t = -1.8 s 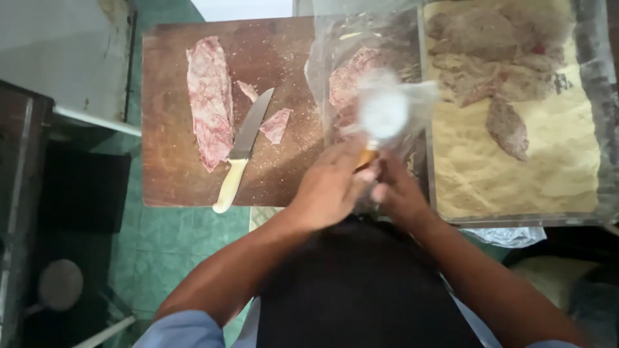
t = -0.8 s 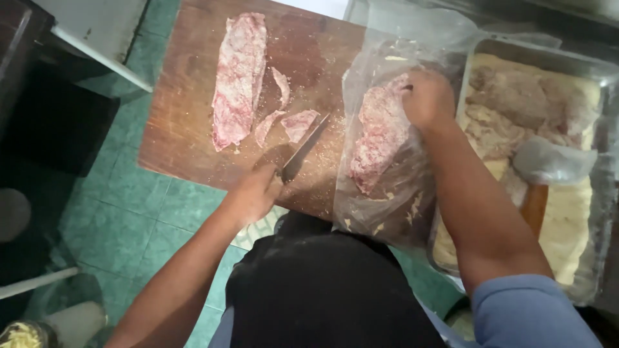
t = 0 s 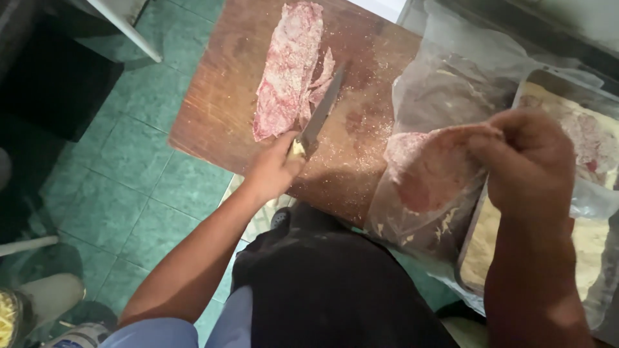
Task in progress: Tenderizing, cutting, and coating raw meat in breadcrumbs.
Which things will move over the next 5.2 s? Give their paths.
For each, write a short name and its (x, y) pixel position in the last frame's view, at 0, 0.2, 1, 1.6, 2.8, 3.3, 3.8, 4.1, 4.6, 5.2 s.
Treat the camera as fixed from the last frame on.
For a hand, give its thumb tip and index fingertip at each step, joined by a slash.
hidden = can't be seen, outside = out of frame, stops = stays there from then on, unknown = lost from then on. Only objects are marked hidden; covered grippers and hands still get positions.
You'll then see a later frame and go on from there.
kitchen knife with cream handle: (313, 126) (305, 132) (361, 99) (338, 148) (346, 111) (371, 88) (359, 88) (332, 100) stops
flattened pink meat slice: (440, 162) (391, 136) (361, 149) (360, 140) (367, 140) (369, 148) (419, 161) (414, 130) (287, 68) (291, 54)
small pink meat trimmings: (320, 89) (331, 97) (367, 99) stops
left hand: (297, 163)/(297, 136) (290, 170)/(295, 142) (340, 139)/(344, 110) (314, 194)/(322, 156) (324, 146)/(336, 114) (356, 128)/(363, 104) (341, 136)/(347, 94) (367, 158)/(361, 98) (274, 112)/(269, 110) (280, 124)/(278, 98)
right hand: (478, 141)/(484, 137) (449, 90)/(439, 82) (373, 116)/(367, 96) (381, 126)/(386, 107) (385, 95)/(393, 92) (386, 109)/(391, 108) (456, 143)/(449, 135) (444, 118)/(434, 117) (325, 6)/(334, 8) (312, 62)/(319, 46)

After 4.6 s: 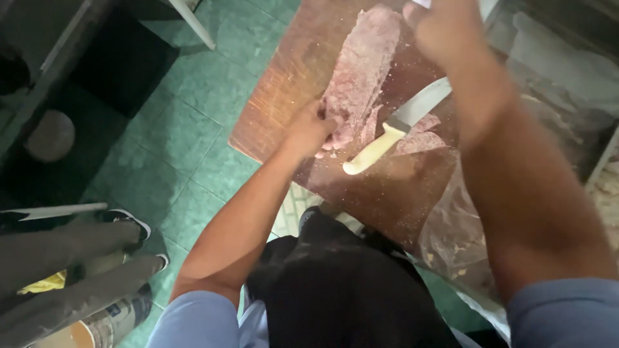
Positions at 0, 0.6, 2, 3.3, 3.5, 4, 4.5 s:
plastic-wrapped meat mallet with wooden handle: hidden hidden outside (460, 155) (462, 155) (456, 151) (461, 153)
flattened pink meat slice: (360, 77) (365, 63) (348, 71) stops
long crumb-coated meat slice: (617, 210) (617, 210) (617, 210) outside outside (569, 253) (571, 255)
left hand: (338, 119)/(332, 117) (340, 132)/(343, 106) (384, 150)/(379, 137) (425, 174)/(413, 156) stops
right hand: (412, 17)/(421, 19) (381, 71)/(390, 55) outside outside outside outside (605, 241)/(611, 258)

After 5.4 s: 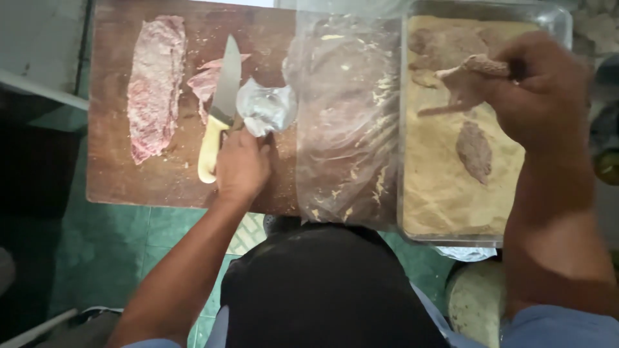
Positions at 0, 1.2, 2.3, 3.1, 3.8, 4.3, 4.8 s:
plastic-wrapped meat mallet with wooden handle: (263, 116) (262, 118) (264, 117) (334, 92) (347, 58) (333, 36) (320, 88)
long crumb-coated meat slice: (464, 85) (336, 103) (334, 100) (355, 90) stops
left hand: (266, 148)/(254, 139) (265, 152)/(249, 139) (268, 154)/(248, 131) (322, 124)/(306, 119) (330, 100)/(317, 94) (328, 63)/(319, 54) (323, 116)/(304, 112)
right hand: (465, 73)/(494, 71) (325, 99)/(333, 87) (340, 113)/(342, 108) (318, 180)/(333, 148) stops

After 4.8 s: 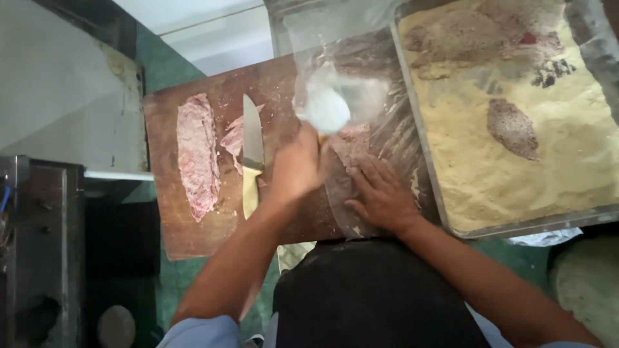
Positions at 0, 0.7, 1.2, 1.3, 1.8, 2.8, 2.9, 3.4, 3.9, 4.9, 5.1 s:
plastic-wrapped meat mallet with wooden handle: (324, 120) (334, 156) (348, 123) (351, 129) (324, 183) (315, 201) (315, 203) (315, 204) (313, 205) (360, 99) (357, 117)
long crumb-coated meat slice: (348, 126) (348, 126) (348, 126) (348, 126) (348, 126) (318, 77) (326, 112) (340, 109) stops
left hand: (332, 143)/(316, 144) (327, 177)/(315, 172) (346, 151)/(336, 148) (344, 156)/(335, 153) (329, 211)/(312, 209) (310, 233)/(301, 228) (310, 233)/(301, 228) (311, 233)/(301, 227) (312, 235)/(300, 227) (350, 135)/(340, 131) (350, 151)/(338, 144)
right hand: (345, 204)/(352, 170) (351, 198)/(357, 174) (351, 192)/(359, 178) (353, 190)/(361, 184) (353, 178)/(361, 171) (350, 113)/(355, 102) (353, 156)/(352, 151) (456, 166)/(462, 171) (392, 121)/(407, 130) (351, 202)/(359, 169) (351, 198)/(360, 170)

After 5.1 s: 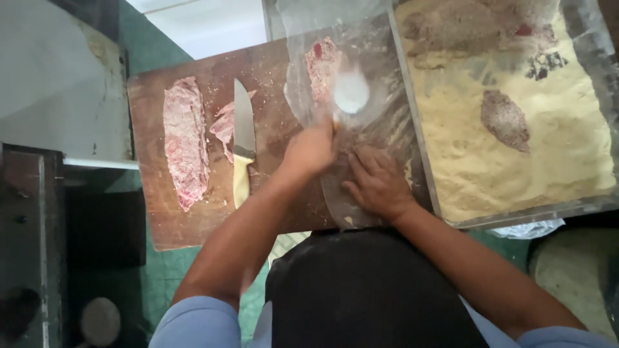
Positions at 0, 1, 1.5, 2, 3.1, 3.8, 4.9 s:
plastic-wrapped meat mallet with wooden handle: (346, 101) (309, 166) (300, 169) (308, 76) (329, 110) (295, 174) (286, 175)
long crumb-coated meat slice: (327, 85) (327, 85) (327, 85) (327, 85) (327, 85) (321, 96) (291, 9)
left hand: (338, 135)/(326, 129) (317, 190)/(303, 174) (304, 199)/(297, 182) (317, 109)/(302, 89) (322, 144)/(311, 135) (294, 187)/(284, 170) (277, 184)/(270, 170)
right hand: (340, 183)/(349, 155) (437, 115)/(440, 114) (331, 20)/(327, 21) (342, 185)/(348, 147) (343, 176)/(348, 145) (337, 137)/(340, 139) outside

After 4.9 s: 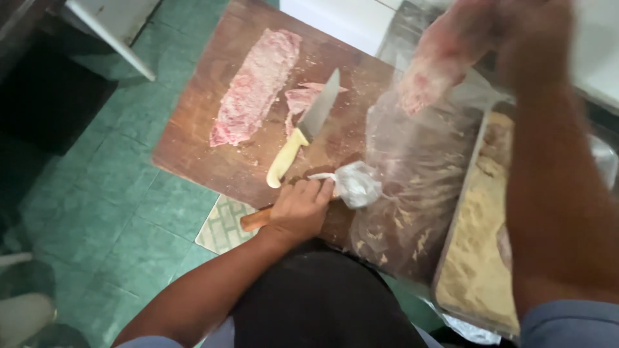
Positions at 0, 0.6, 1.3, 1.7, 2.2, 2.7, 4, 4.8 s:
plastic-wrapped meat mallet with wooden handle: (343, 189) (331, 193) (329, 174) (337, 167) (349, 174) stops
long crumb-coated meat slice: (445, 53) (285, 10) hidden hidden hidden hidden hidden hidden
broad crumb-coated meat slice with red spot: (564, 167) (564, 167) (564, 167) (564, 167) (564, 167) (575, 167) outside (419, 156)
small oval crumb-coated meat piece: (505, 246) (505, 246) (505, 246) (522, 222) (549, 234) stops
left hand: (328, 191)/(330, 175) (317, 198)/(320, 182) (317, 194)/(315, 171) (332, 190)/(327, 164) (340, 192)/(339, 170) (339, 192)/(335, 168) (339, 191)/(334, 169) (331, 188)/(325, 168)
right hand: (472, 17)/(469, 21) outside (378, 173)/(379, 162) (518, 205)/(524, 202) (561, 165)/(569, 163) (568, 171)/(579, 164) outside (442, 125)/(432, 113)

